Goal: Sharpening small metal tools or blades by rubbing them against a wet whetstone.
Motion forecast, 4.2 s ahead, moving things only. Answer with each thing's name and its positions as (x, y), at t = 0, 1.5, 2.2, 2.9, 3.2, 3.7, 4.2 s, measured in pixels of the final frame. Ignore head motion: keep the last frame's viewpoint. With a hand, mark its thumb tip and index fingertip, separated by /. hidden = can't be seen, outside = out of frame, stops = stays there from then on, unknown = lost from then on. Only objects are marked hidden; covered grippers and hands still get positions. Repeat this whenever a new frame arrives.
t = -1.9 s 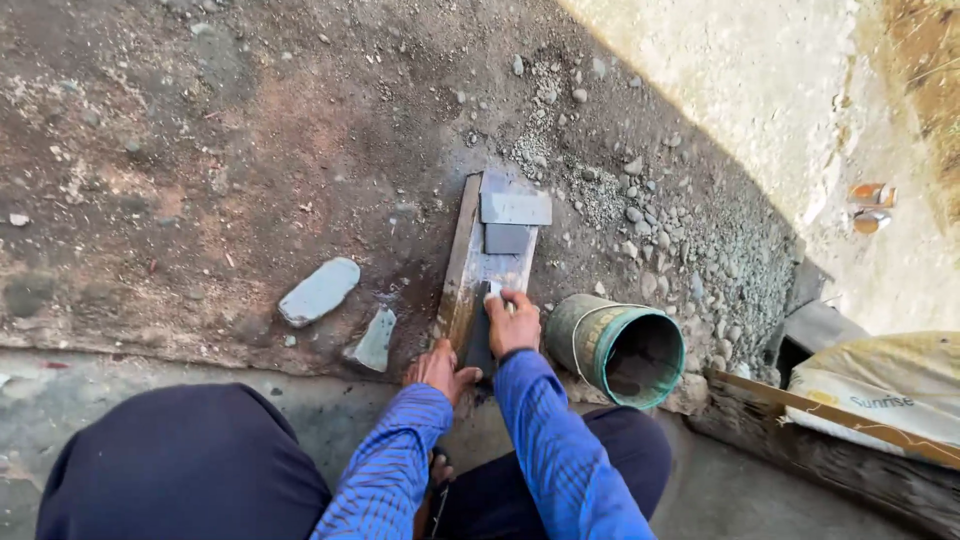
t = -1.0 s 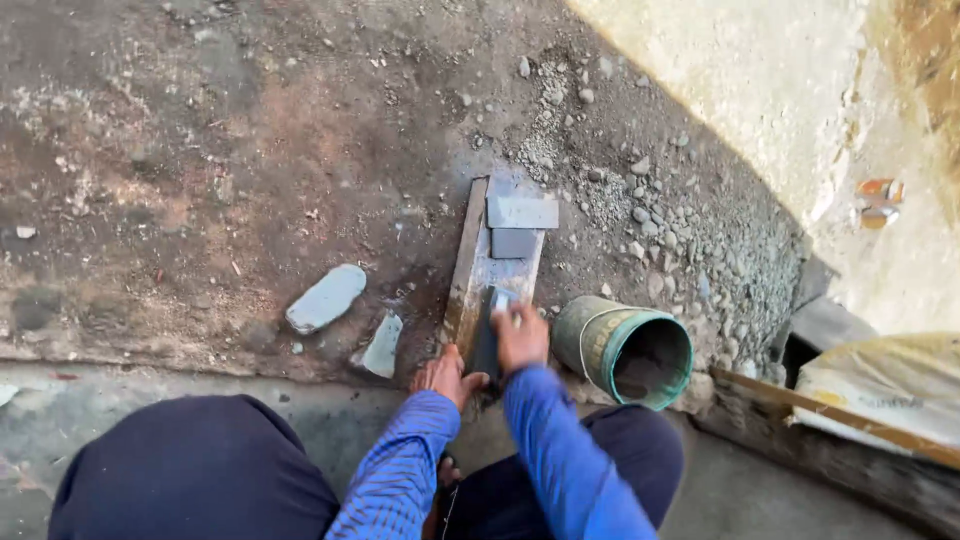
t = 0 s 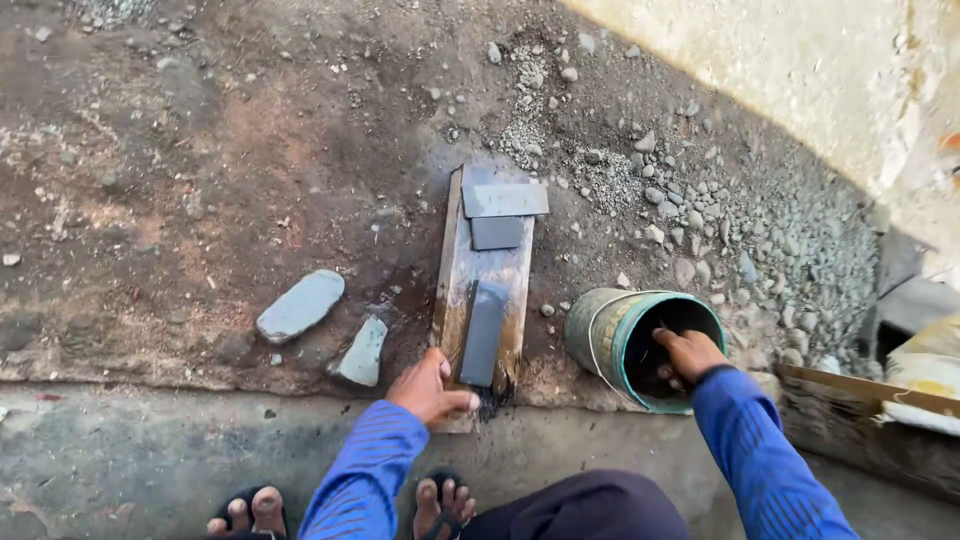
flat metal plane blade: (665, 339) (656, 324) (499, 378) (516, 385) (504, 335) (489, 326) (476, 320)
left hand: (472, 398)/(440, 376) (481, 355)/(503, 329) (493, 357)/(500, 342) (499, 371)/(501, 341) (494, 364)/(452, 326) (471, 376)/(448, 356) (460, 381)/(442, 381)
right hand: (661, 332)/(663, 356) (651, 347)/(677, 329) (521, 361)/(488, 355) (541, 382)/(504, 365) (498, 347)/(505, 328) (479, 339)/(493, 320) (468, 338)/(478, 332)

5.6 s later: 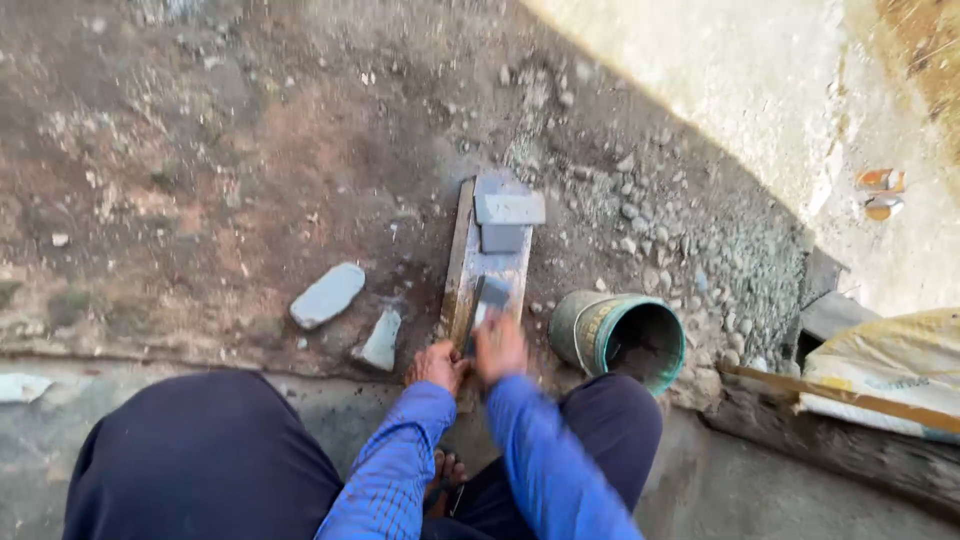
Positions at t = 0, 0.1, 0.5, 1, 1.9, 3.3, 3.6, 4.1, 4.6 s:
flat metal plane blade: (486, 318) (476, 351) (486, 318) (488, 318) (495, 290) (496, 287) (500, 292) (483, 356) (496, 296)
right hand: (478, 327)/(483, 326) (473, 343)/(481, 338) (483, 315)/(490, 314) (480, 331)/(488, 326) (484, 308)/(491, 305) (488, 303)/(496, 299) (493, 304)/(498, 305) (482, 336)/(489, 335) (488, 309)/(495, 310)

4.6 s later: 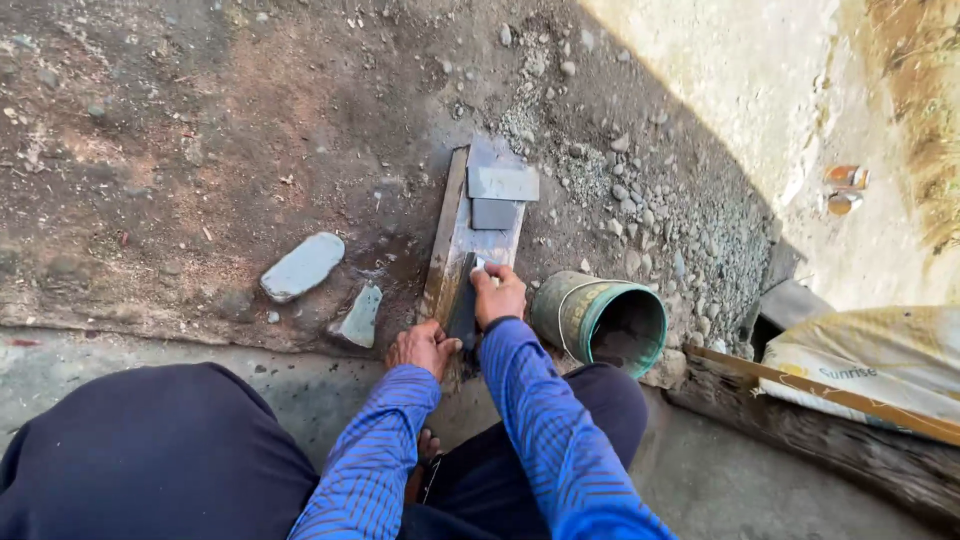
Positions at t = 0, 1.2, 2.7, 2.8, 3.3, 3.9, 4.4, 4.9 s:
flat metal plane blade: (483, 273) (458, 332) (477, 273) (465, 311) (475, 283) (457, 324) (480, 266) (463, 320)
right hand: (475, 286)/(481, 287) (460, 320)/(464, 319) (468, 285)/(473, 285) (461, 310)/(471, 304) (463, 294)/(469, 290) (459, 312)/(464, 310) (473, 276)/(481, 272) (465, 308)/(474, 300)

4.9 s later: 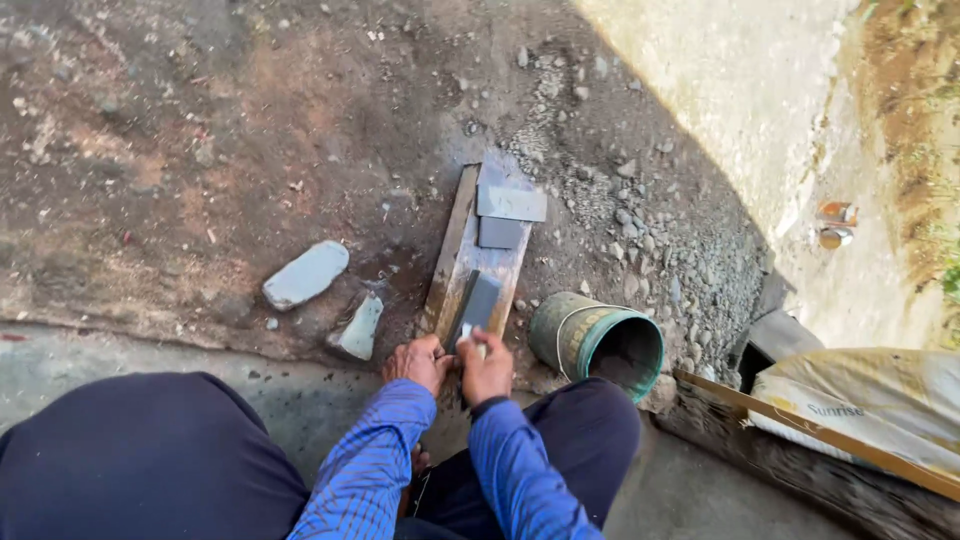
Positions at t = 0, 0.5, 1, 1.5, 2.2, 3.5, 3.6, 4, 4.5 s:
flat metal plane blade: (471, 339) (486, 296) (468, 331) (567, 290) (462, 433) stops
left hand: (459, 364)/(442, 362) (460, 363)/(441, 361) (454, 357)/(439, 358) (457, 385)/(433, 383) (486, 457)/(492, 432) (458, 420)/(464, 405) (456, 417)/(462, 402) (454, 416)/(458, 381) (457, 398)/(439, 351)
right hand: (474, 328)/(483, 320) (479, 300)/(487, 298) (465, 323)/(473, 319) (556, 277)/(557, 261) (468, 440)/(446, 417) (458, 435)/(449, 411) (460, 436)/(450, 410) (460, 434)/(448, 409) (487, 429)/(456, 402)

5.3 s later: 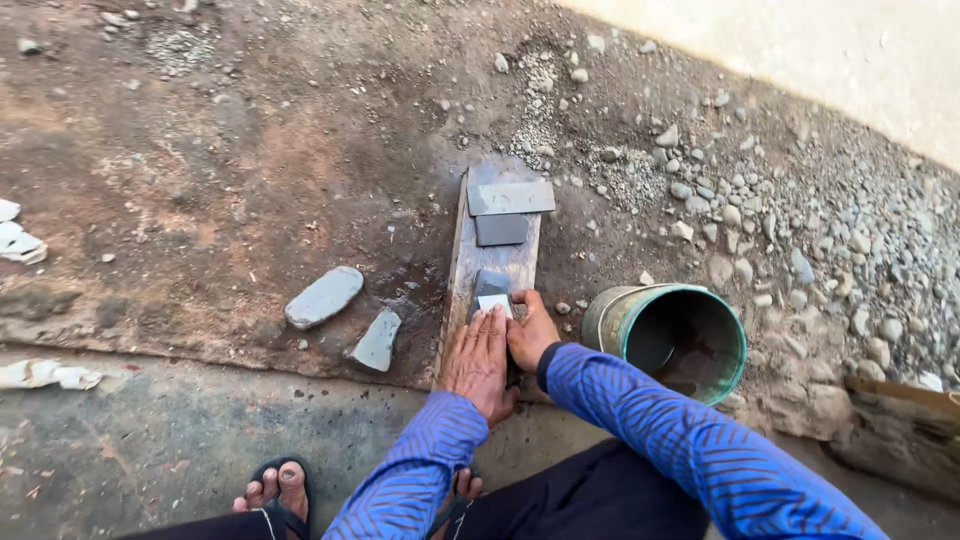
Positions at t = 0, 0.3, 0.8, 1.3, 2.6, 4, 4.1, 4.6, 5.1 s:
flat metal plane blade: (497, 314) (495, 303) (486, 310) (473, 329) (492, 272) (492, 284) (483, 328) (483, 321) (490, 283)
left hand: (513, 387)/(494, 306) (504, 363)/(497, 297) (484, 353)/(490, 314) (477, 356)/(484, 318) (491, 324)/(494, 295) (482, 332)/(498, 298) (474, 365)/(490, 329) (475, 353)/(492, 325) (479, 334)/(494, 304)
right hand: (502, 318)/(504, 300) (499, 310)/(501, 300) (499, 327)/(497, 313) (489, 336)/(487, 324) (501, 302)/(495, 292) (507, 305)/(504, 296) (500, 337)/(495, 327) (501, 329)/(497, 318) (505, 309)/(501, 301)

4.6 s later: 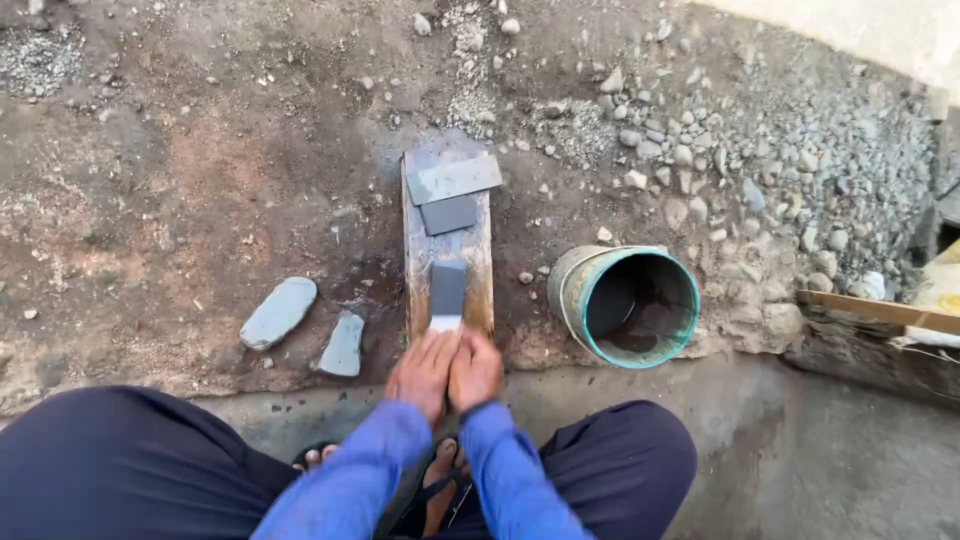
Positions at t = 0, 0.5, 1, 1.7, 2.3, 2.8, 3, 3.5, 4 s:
flat metal plane blade: (446, 326) (448, 287) (439, 345) (437, 349) (445, 330) (451, 300) (443, 351) (445, 296) (437, 344)
left hand: (443, 357)/(455, 328) (444, 338)/(454, 306) (440, 376)/(447, 343) (442, 367)/(447, 336) (444, 367)/(452, 333) (448, 351)/(452, 317) (447, 365)/(450, 331) (445, 345)/(447, 312) (441, 376)/(441, 340)
right hand: (463, 332)/(458, 320) (465, 312)/(460, 302) (460, 348)/(455, 339) (459, 341)/(455, 332) (463, 341)/(459, 329) (464, 324)/(459, 315) (461, 336)/(457, 327) (459, 319)/(456, 311) (454, 354)/(451, 345)

